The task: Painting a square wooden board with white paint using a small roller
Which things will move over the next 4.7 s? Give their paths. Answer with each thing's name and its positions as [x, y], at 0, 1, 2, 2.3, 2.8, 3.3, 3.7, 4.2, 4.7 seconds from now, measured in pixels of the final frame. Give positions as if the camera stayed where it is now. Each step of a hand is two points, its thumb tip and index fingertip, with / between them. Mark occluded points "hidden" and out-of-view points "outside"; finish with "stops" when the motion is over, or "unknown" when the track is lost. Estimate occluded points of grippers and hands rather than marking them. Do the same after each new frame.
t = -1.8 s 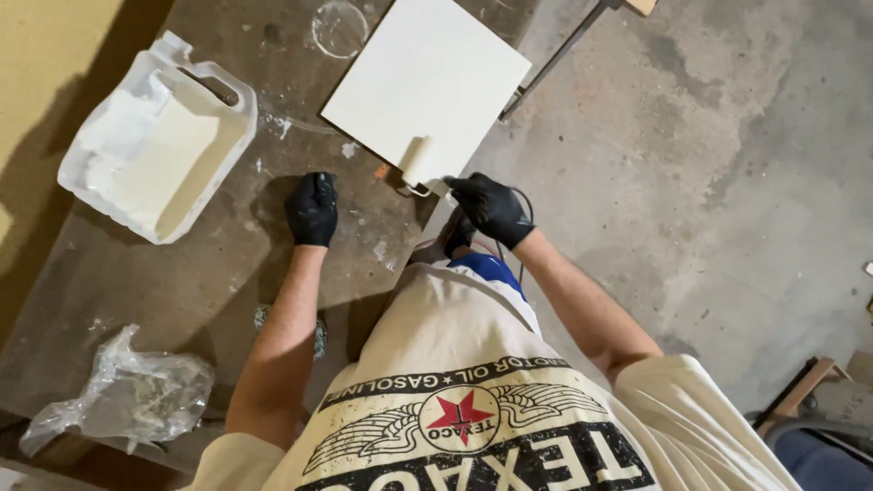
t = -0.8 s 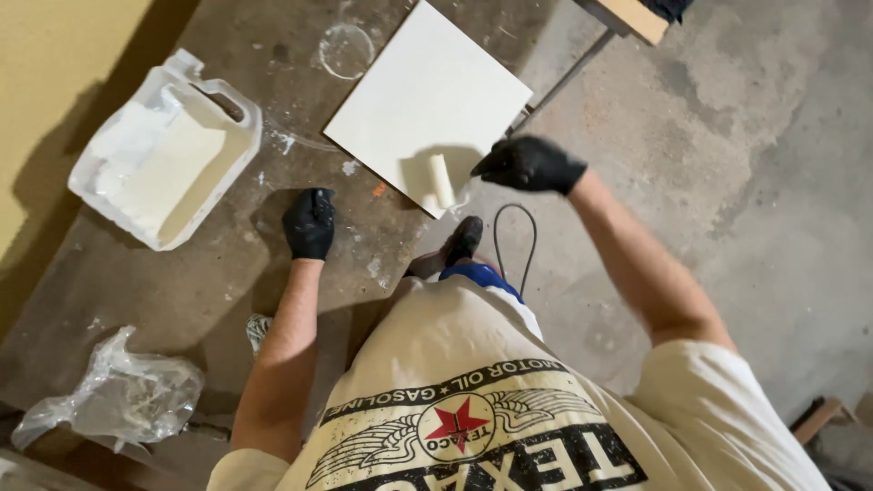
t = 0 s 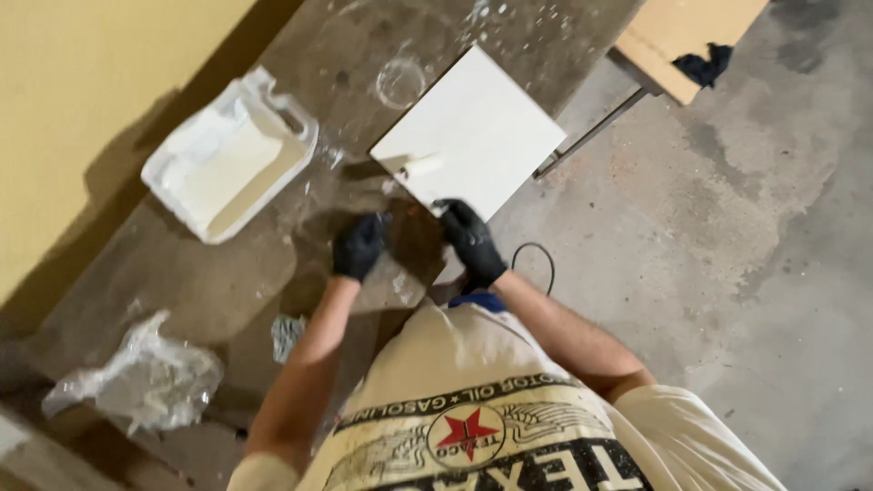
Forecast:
small white paint roller: [421, 173] [390, 150] [461, 68] [424, 109] [429, 101] [433, 100] [466, 68] [456, 96] [418, 157]
left hand: [381, 218]/[381, 214] [377, 173]/[372, 171] [443, 92]/[439, 94] [411, 127]/[404, 130] [418, 117]/[414, 117] [424, 115]/[415, 119] [449, 87]/[442, 91] [442, 114]/[436, 115] [407, 175]/[403, 176]
right hand: [438, 211]/[435, 195] [485, 246]/[475, 253] [513, 231]/[503, 238] [519, 224]/[509, 234] [536, 223]/[523, 228] [544, 223]/[530, 225] [537, 225]/[526, 229] [528, 231]/[516, 237] [527, 237]/[517, 239]

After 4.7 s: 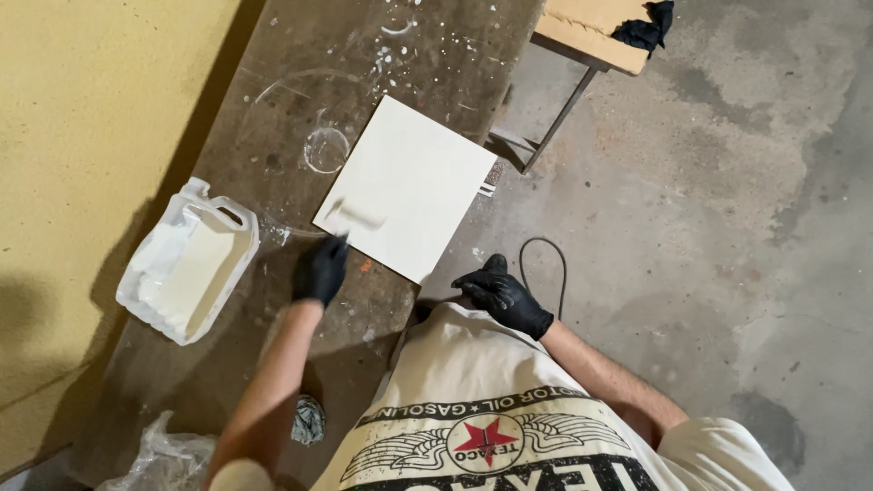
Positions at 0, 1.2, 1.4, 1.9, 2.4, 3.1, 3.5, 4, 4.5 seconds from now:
small white paint roller: [357, 218] [374, 246] [416, 175] [382, 253] [472, 172] [448, 145] [477, 160] [437, 138] [440, 136]
left hand: [349, 239]/[349, 239] [366, 269]/[365, 268] [406, 202]/[403, 198] [371, 279]/[370, 272] [455, 218]/[452, 195] [293, 237]/[293, 229] stops
right hand: [462, 281]/[456, 283] [480, 282]/[474, 282] [483, 282]/[477, 281] [484, 282]/[479, 282] [473, 227]/[466, 222] [477, 167]/[473, 161] [503, 181]/[499, 173] [465, 155]/[458, 145] [474, 154]/[466, 146]

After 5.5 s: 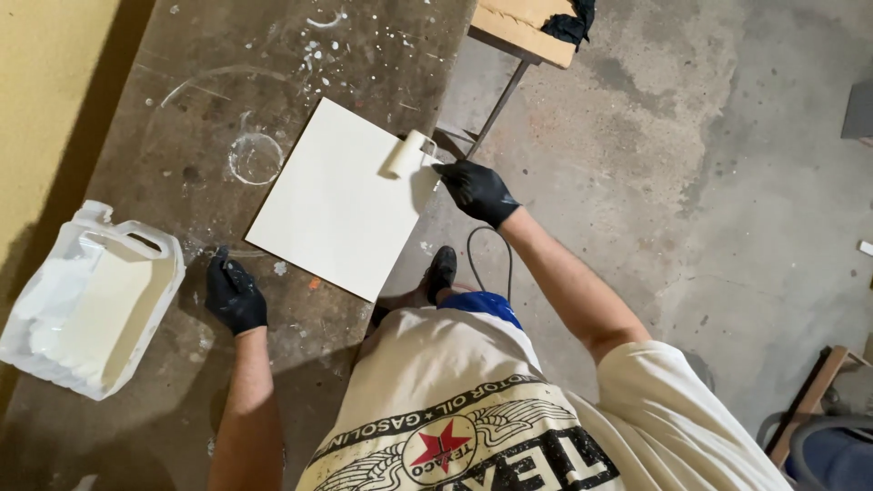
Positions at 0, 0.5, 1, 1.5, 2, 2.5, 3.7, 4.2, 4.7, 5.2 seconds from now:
small white paint roller: [412, 154] [326, 110] [443, 187] [351, 286] [344, 304] [406, 191] [355, 229] [355, 228] [294, 287] [365, 145]
left hand: [224, 261]/[221, 247] [225, 263]/[220, 251] [224, 266]/[222, 255] [371, 348]/[350, 319] [321, 342]/[327, 319] [393, 224]/[398, 203] [341, 264]/[348, 242] [342, 264]/[349, 241] [276, 329]/[283, 306] [351, 176]/[356, 161]
right hand: [446, 181]/[442, 174] [368, 128]/[365, 110] [471, 212]/[467, 200] [362, 353]/[355, 332] [451, 342]/[447, 340] [478, 319]/[472, 315] [469, 312]/[462, 311] [469, 308]/[463, 305] [430, 324]/[425, 318] [465, 308]/[459, 305]

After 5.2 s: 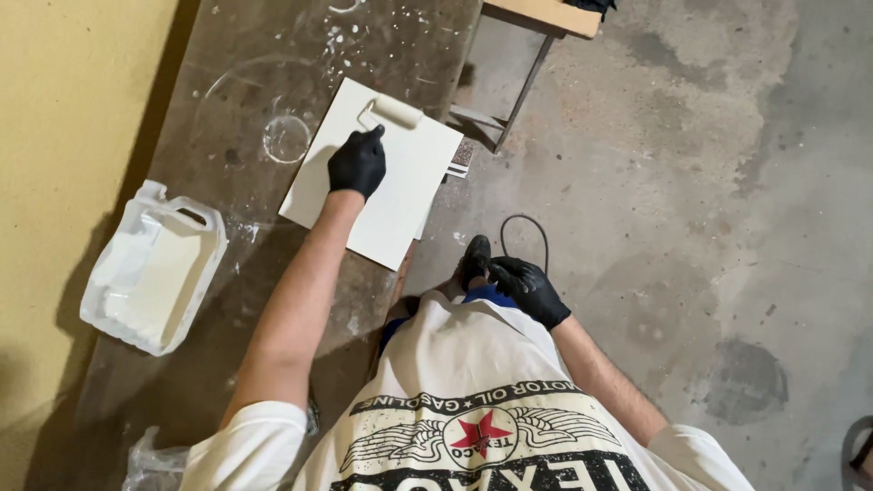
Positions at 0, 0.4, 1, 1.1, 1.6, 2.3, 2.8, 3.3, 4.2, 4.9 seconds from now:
small white paint roller: [390, 113] [339, 226] [330, 174] [348, 136] [325, 189] [314, 144] [310, 162] [384, 236] [376, 246] [363, 237]
left hand: [378, 144]/[383, 129] [328, 258]/[331, 238] [320, 207]/[325, 190] [336, 166]/[342, 151] [313, 223]/[316, 203] [303, 175]/[306, 160] [301, 194]/[301, 175] [403, 292]/[392, 279] [253, 242]/[269, 243] [252, 241]/[268, 243]
right hand: [491, 267]/[486, 265] [474, 257]/[472, 259] [475, 257]/[471, 257] [488, 256]/[483, 256] [483, 250]/[477, 247] [471, 265]/[469, 265] [488, 247]/[482, 246] [368, 293]/[368, 277] [409, 269]/[397, 255] [400, 261]/[386, 246]

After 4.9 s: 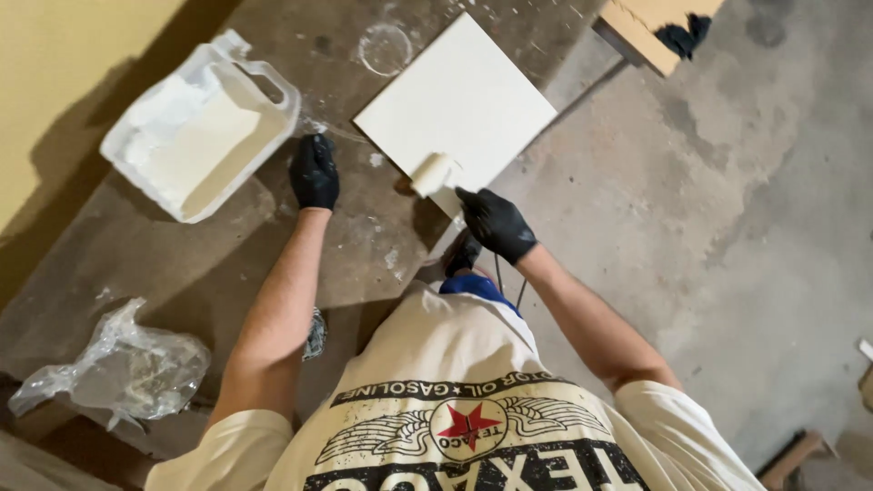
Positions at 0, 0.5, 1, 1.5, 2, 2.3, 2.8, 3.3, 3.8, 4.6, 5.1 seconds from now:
small white paint roller: [436, 176] [498, 189] [388, 94] [495, 187] [467, 129] [406, 74] [528, 168] [463, 87] [504, 126] [449, 36] [556, 132]
left hand: [317, 142]/[328, 151] [318, 140]/[331, 149] [314, 138]/[324, 149] [323, 136]/[330, 148] [334, 119]/[346, 134] stops
right hand: [465, 212]/[456, 193] [526, 220]/[522, 204] [414, 131]/[412, 116] [522, 217]/[516, 200] [486, 160]/[483, 146] [433, 108]/[430, 95] [554, 198]/[546, 186] [484, 117]/[481, 103] [529, 158]/[525, 143] [475, 72]/[472, 60] [572, 165]/[575, 145]

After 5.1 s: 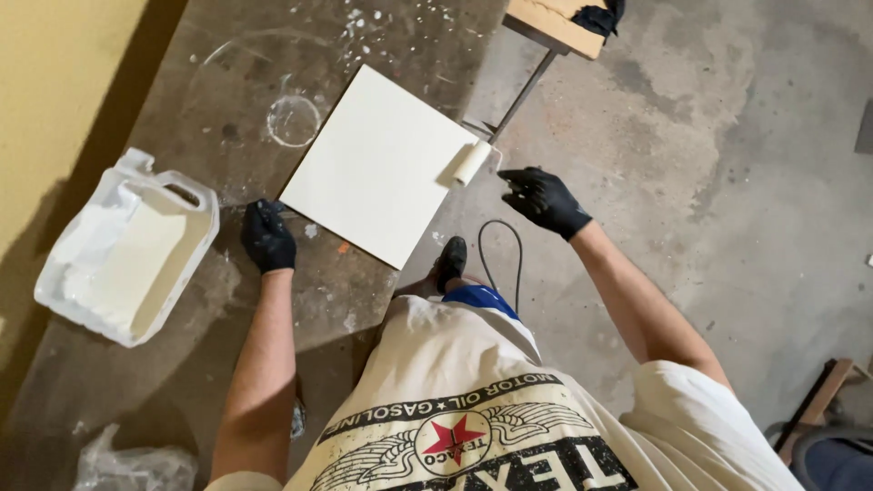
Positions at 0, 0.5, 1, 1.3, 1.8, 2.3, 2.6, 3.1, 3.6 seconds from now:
small white paint roller: [477, 164] [479, 150] [366, 73] [427, 113] [464, 237] [378, 270] [283, 214] [224, 329] outside
left hand: [259, 207]/[277, 214] [258, 207]/[277, 214] [258, 205]/[275, 210] [260, 205]/[277, 212] [260, 208]/[269, 210] [250, 250]/[273, 254] [246, 294]/[275, 294] [301, 343]/[285, 333] [220, 459]/[208, 463]
right hand: [502, 192]/[498, 172] [511, 176]/[508, 169] [399, 90]/[393, 91] [459, 129]/[457, 124] [492, 260]/[490, 245] [411, 290]/[402, 276] [316, 238]/[307, 219] [278, 345]/[262, 331] [229, 441]/[229, 423]

